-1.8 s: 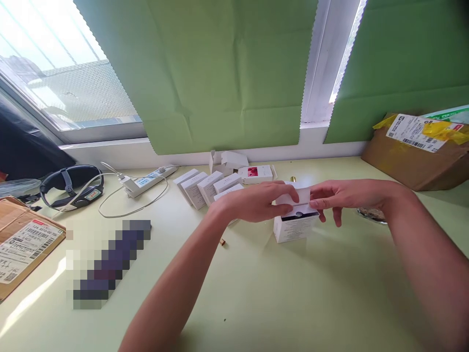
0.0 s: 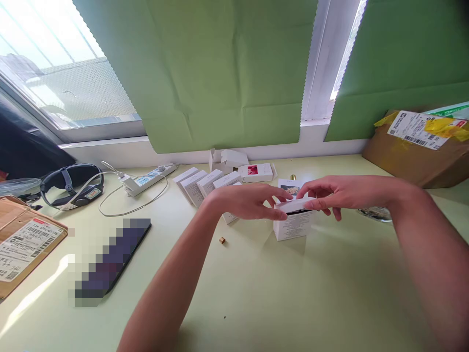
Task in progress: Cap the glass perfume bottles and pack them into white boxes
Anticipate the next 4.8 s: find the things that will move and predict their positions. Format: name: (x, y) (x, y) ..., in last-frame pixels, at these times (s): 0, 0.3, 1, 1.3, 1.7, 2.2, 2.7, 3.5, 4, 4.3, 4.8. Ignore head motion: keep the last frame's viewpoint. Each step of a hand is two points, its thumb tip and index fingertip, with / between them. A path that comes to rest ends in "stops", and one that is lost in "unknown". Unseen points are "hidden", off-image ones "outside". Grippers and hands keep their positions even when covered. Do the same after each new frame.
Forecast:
white perfume box: (292, 221) (292, 222) (293, 221) (294, 222) (293, 221) (293, 222) (293, 222) (299, 223) (302, 227) (299, 219) (281, 171)
left hand: (290, 216)/(295, 204) (290, 211)/(292, 205) (287, 216)/(297, 207) (288, 218)/(298, 207) (287, 218)/(300, 206) (299, 212)/(295, 209) (299, 209)/(295, 206) (304, 219)/(308, 203) (311, 226)/(317, 196) (294, 217)/(301, 197) (272, 165)/(273, 148)
right hand: (308, 212)/(297, 209) (308, 214)/(296, 208) (307, 214)/(297, 208) (310, 213)/(297, 208) (312, 215)/(294, 207) (306, 210)/(297, 206) (310, 216)/(300, 209) (326, 189)/(319, 183) (329, 189)/(322, 184) stops

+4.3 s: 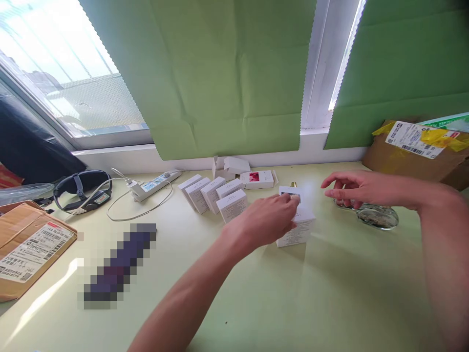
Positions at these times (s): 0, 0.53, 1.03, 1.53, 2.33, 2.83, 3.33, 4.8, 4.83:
white perfume box: (298, 227) (279, 181) (255, 180) (254, 187) stops
white perfume box: (290, 192) (290, 192) (290, 192) (290, 204) (301, 212) (301, 215) (309, 192) stops
round glass perfume bottle: (377, 215) (377, 215) (377, 215) (377, 215) (377, 215) (377, 215) (365, 225) (303, 230) (303, 230)
left hand: (293, 224)/(300, 205) (272, 174)/(273, 158) (251, 175)/(251, 167) (249, 181)/(249, 174) (281, 194)/(286, 189) (270, 208)/(273, 207) (282, 214)/(288, 210) (275, 211)/(280, 212) (275, 211)/(281, 213)
right hand: (328, 196)/(322, 191) (327, 196)/(324, 191) (324, 192)/(322, 188) (277, 200)/(281, 187) (300, 213)/(289, 184) (382, 217)/(376, 202) (357, 217)/(358, 212) (304, 233)/(300, 222) (304, 234)/(300, 222)

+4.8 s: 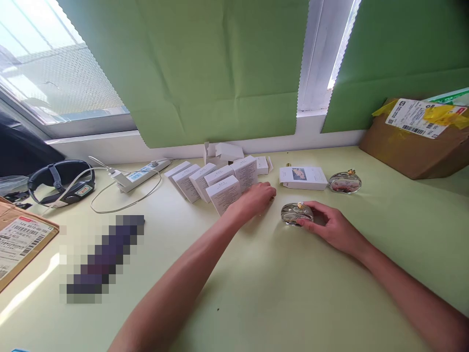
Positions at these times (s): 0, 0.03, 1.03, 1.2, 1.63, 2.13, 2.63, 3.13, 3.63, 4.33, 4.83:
small gold spray nozzle: (257, 189) (257, 189) (257, 189) (257, 189) (271, 193) (291, 200) (296, 205) stops
left hand: (269, 198)/(274, 199) (269, 198)/(275, 200) (262, 199)/(271, 201) (250, 211)/(258, 210) (231, 223)/(235, 229) (297, 205)/(295, 198) (302, 212)/(300, 202) (301, 213)/(305, 208) (300, 221)/(291, 195) (298, 219)/(297, 201) (298, 219)/(297, 201)

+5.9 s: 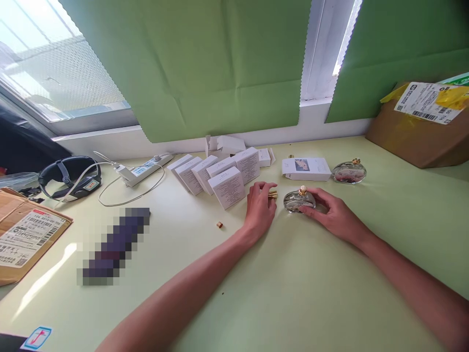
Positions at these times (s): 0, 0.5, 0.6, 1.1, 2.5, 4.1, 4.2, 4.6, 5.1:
white perfume box: (306, 168) (306, 168) (306, 168) (306, 168) (306, 168) (404, 272) (409, 283) (424, 312) (424, 312)
round glass perfume bottle: (299, 201) (300, 203) (299, 204) (295, 207) (291, 208) (290, 208) (290, 208) (287, 202) hidden
gold bottle cap: (272, 195) (288, 189) (294, 190) (296, 197) (294, 198) (292, 196) (292, 196) (289, 191) hidden
white cardboard box insert: (226, 145) (226, 145) (226, 145) (226, 145) (226, 145) hidden hidden (237, 75) (272, 135)
left hand: (270, 201)/(278, 188) (289, 193)/(290, 187) (294, 194)/(297, 186) (300, 202)/(305, 190) (290, 199)/(290, 190) unknown
right hand: (300, 207)/(298, 191) (300, 208)/(297, 192) (299, 209)/(295, 194) (295, 215)/(293, 193) (299, 217)/(292, 194) (372, 206)/(356, 197) (368, 206)/(359, 193) (290, 205)/(288, 199) (293, 176)/(294, 170)

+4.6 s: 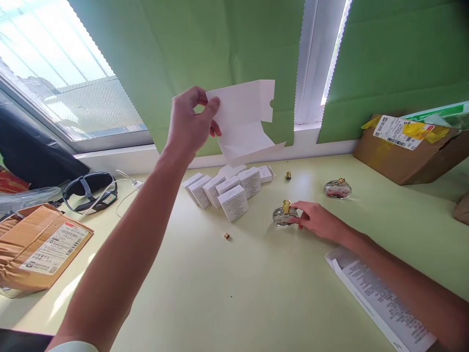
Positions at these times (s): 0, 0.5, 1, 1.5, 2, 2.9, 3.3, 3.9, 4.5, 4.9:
white perfume box: (381, 301) (381, 301) (370, 296) (327, 287) (287, 247) stops
round glass perfume bottle: (285, 215) hidden hidden hidden hidden (278, 189) stops
gold bottle cap: (287, 205) hidden hidden hidden hidden (279, 180) stops
white cardboard box insert: (243, 119) (269, 163) (284, 191) (273, 198) (291, 208) (300, 215) (301, 217) (301, 217) (297, 225) (302, 222)
left hand: (223, 99)/(212, 110) (247, 140)/(241, 150) (270, 168)/(262, 177) (261, 173)/(254, 184) (272, 182)/(266, 192) (271, 207)/(282, 195) (275, 209)/(279, 195) (275, 210)/(281, 196) (269, 199)/(279, 202) (270, 194)/(288, 206)
right hand: (287, 218)/(286, 212) (289, 193)/(290, 186) (339, 240)/(343, 244) (319, 244)/(322, 245) (315, 193)/(301, 196) (304, 217)/(301, 197) (302, 221)/(298, 199) (304, 221)/(299, 199) (299, 230)/(287, 218) (301, 237)/(293, 205)

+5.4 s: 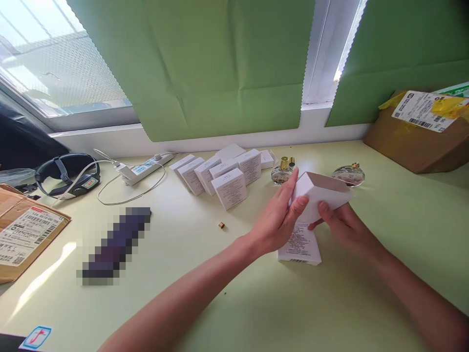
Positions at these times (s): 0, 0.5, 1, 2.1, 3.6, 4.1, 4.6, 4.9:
white perfume box: (299, 243) (299, 243) (299, 243) (313, 216) (316, 219) (309, 215) (305, 208) (305, 209)
white cardboard box insert: (320, 197) (325, 191) (323, 196) hidden (328, 186) (325, 183) (319, 185) (309, 197)
left hand: (309, 199)/(304, 170) (304, 188)/(311, 173) (306, 195)/(313, 181) (306, 217)/(304, 195) (310, 202)/(308, 188) (303, 197)/(307, 181) (295, 182)/(303, 177) (288, 200)/(295, 184)
right hand: (316, 205)/(303, 191) (331, 195)/(313, 180) (329, 196)/(314, 179) unknown

